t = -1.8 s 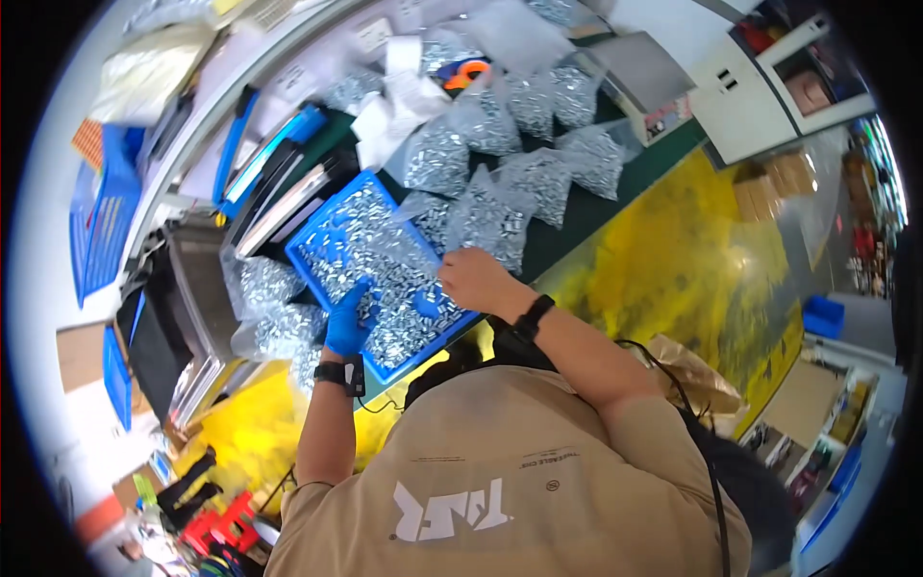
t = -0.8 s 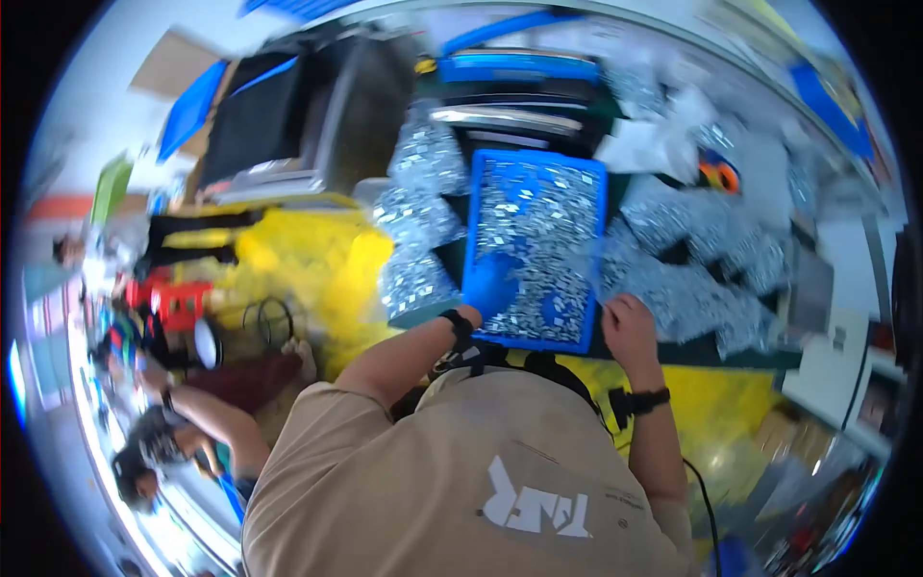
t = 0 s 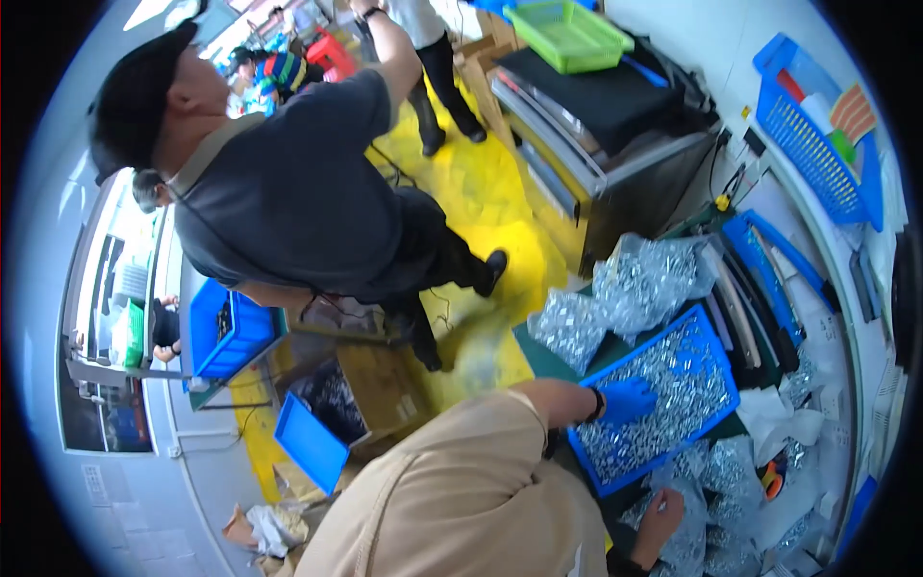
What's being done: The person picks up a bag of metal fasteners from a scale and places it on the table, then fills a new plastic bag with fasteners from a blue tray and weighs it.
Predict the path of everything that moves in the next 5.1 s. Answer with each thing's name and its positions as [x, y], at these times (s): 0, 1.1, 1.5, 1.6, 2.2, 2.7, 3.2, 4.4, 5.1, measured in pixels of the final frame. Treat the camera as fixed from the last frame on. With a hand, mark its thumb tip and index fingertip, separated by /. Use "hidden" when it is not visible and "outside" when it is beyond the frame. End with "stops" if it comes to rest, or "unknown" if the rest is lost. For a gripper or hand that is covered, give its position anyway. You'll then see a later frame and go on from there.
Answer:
handful of metal fasteners: hidden hidden hidden hidden [629, 410] [672, 473] hidden hidden hidden
left hand: [634, 426]/[653, 413] [623, 447]/[657, 430] [638, 433]/[655, 419] [645, 428]/[658, 413] [648, 408]/[646, 414] [666, 486]/[675, 484] [699, 443]/[703, 447] [610, 409]/[612, 411] [611, 376]/[613, 379]
right hand: [662, 497]/[663, 496] [657, 500]/[660, 495] [654, 503]/[655, 498] [656, 499]/[657, 497] [645, 495]/[648, 494] [635, 495]/[636, 495] [637, 497]/[644, 492] [448, 551]/[457, 546] [483, 563]/[480, 559]

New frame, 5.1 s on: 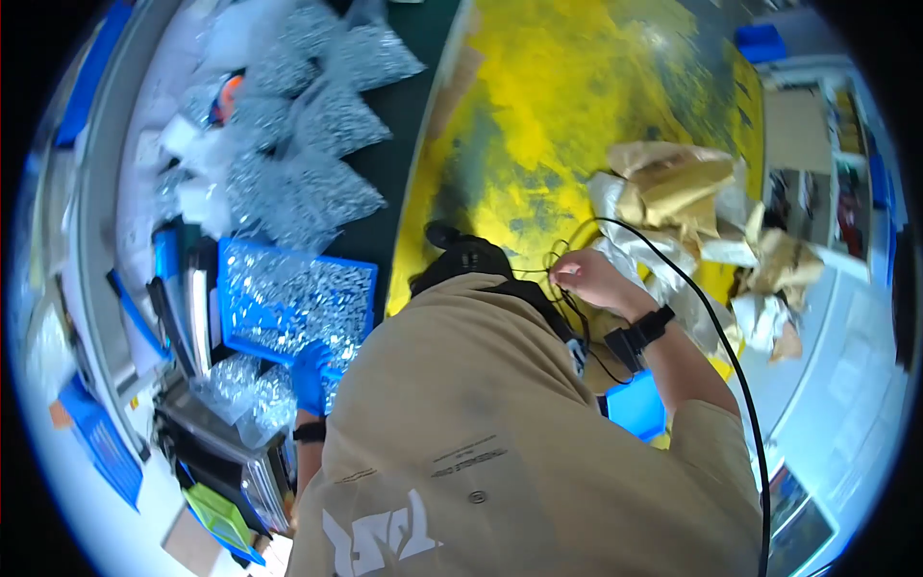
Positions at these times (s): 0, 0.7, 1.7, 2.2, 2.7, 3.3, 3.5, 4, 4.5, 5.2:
handful of metal fasteners: hidden hidden hidden hidden hidden hidden [296, 282] [291, 304] [281, 229] hidden
left hand: [321, 353]/[323, 344] [301, 290]/[277, 284] [300, 245]/[289, 236] [291, 280]/[278, 273] [347, 272]/[309, 262] [331, 263]/[308, 258] [317, 266]/[299, 261] [280, 291]/[284, 289] [277, 226]/[281, 217] [342, 317]/[313, 330]
right hand: [556, 280]/[557, 283] [376, 182]/[383, 183] [348, 228]/[352, 223] [340, 241]/[343, 237] [321, 253]/[313, 246] [335, 254]/[325, 247] [334, 258]/[325, 252] [330, 267]/[317, 266] [325, 267]/[319, 269] [327, 258]/[316, 258]

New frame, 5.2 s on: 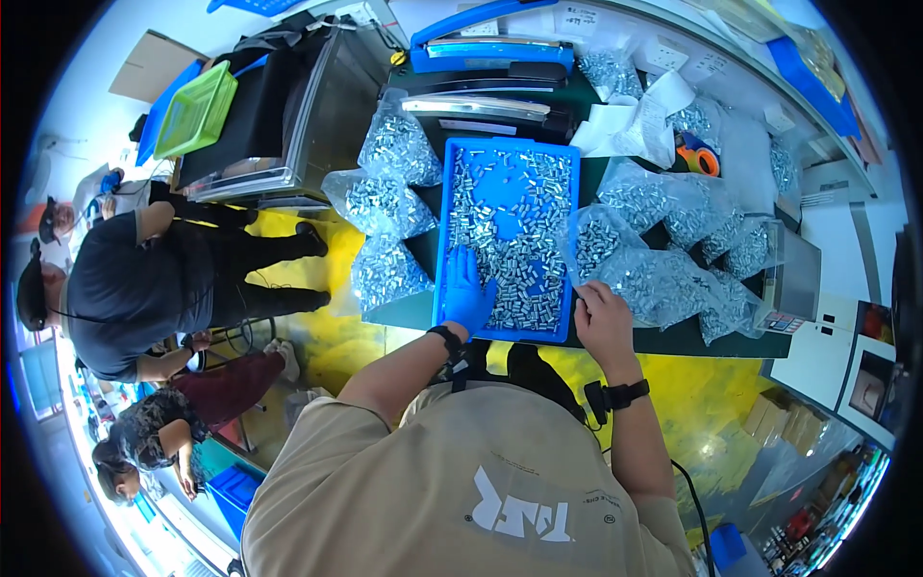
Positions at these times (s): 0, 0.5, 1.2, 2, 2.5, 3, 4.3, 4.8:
handful of metal fasteners: hidden hidden hidden [508, 255] [512, 261] [608, 242] hidden hidden
left hand: [491, 283]/[472, 251] [512, 244]/[496, 212] [533, 293]/[517, 246] [524, 276]/[525, 258] [527, 246]/[532, 248] [610, 241]/[609, 233] [508, 240]/[504, 222] [500, 236]/[497, 224]

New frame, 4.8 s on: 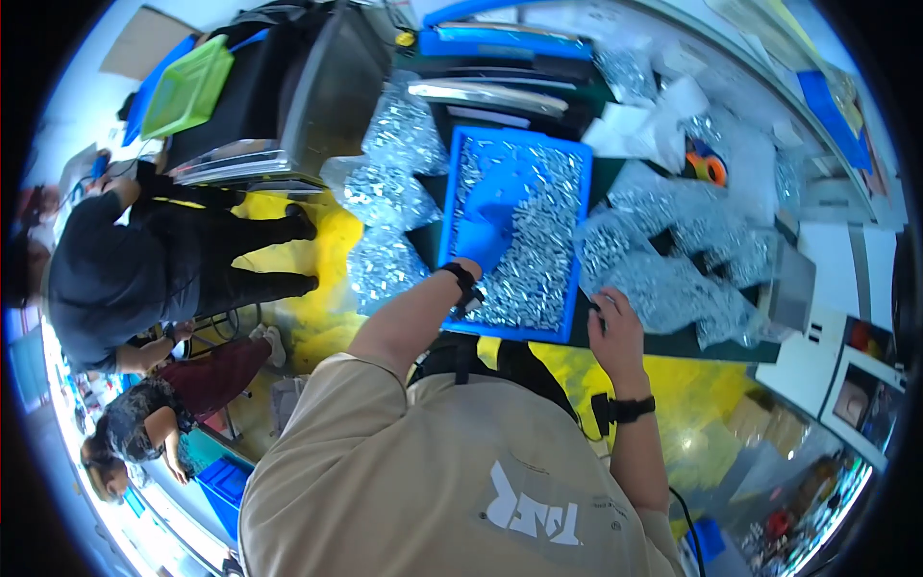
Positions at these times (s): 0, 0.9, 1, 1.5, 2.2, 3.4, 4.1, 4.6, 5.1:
single small metal fastener: hidden [511, 266] [510, 267] [516, 288] [581, 259] hidden hidden hidden hidden
left hand: [506, 232]/[503, 219] [519, 269]/[522, 266] [516, 271]/[519, 267] [510, 287]/[512, 290] [392, 319]/[397, 329] [410, 339]/[411, 342] [387, 345]/[391, 345] [441, 321]/[436, 319] [466, 309]/[488, 301]
right hand: [597, 314]/[598, 299] [525, 288]/[518, 272] [522, 287]/[517, 272] [523, 296]/[523, 285] [587, 269]/[590, 263] [641, 283]/[643, 275] [635, 280]/[640, 274] [629, 310]/[635, 315] [643, 334]/[646, 337]

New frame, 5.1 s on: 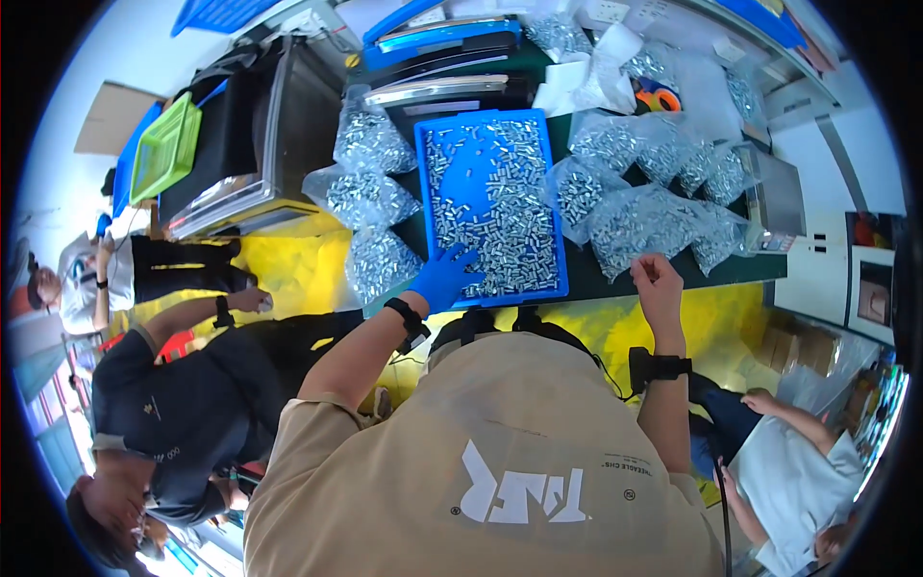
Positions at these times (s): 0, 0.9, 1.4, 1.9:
left hand: [463, 290]/[482, 276] [498, 280]/[508, 256] [498, 247]/[501, 227] [517, 227]/[514, 189]
right hand: [634, 263]/[639, 265] [622, 266]/[627, 266] [622, 267]/[626, 267] [602, 273]/[609, 273]

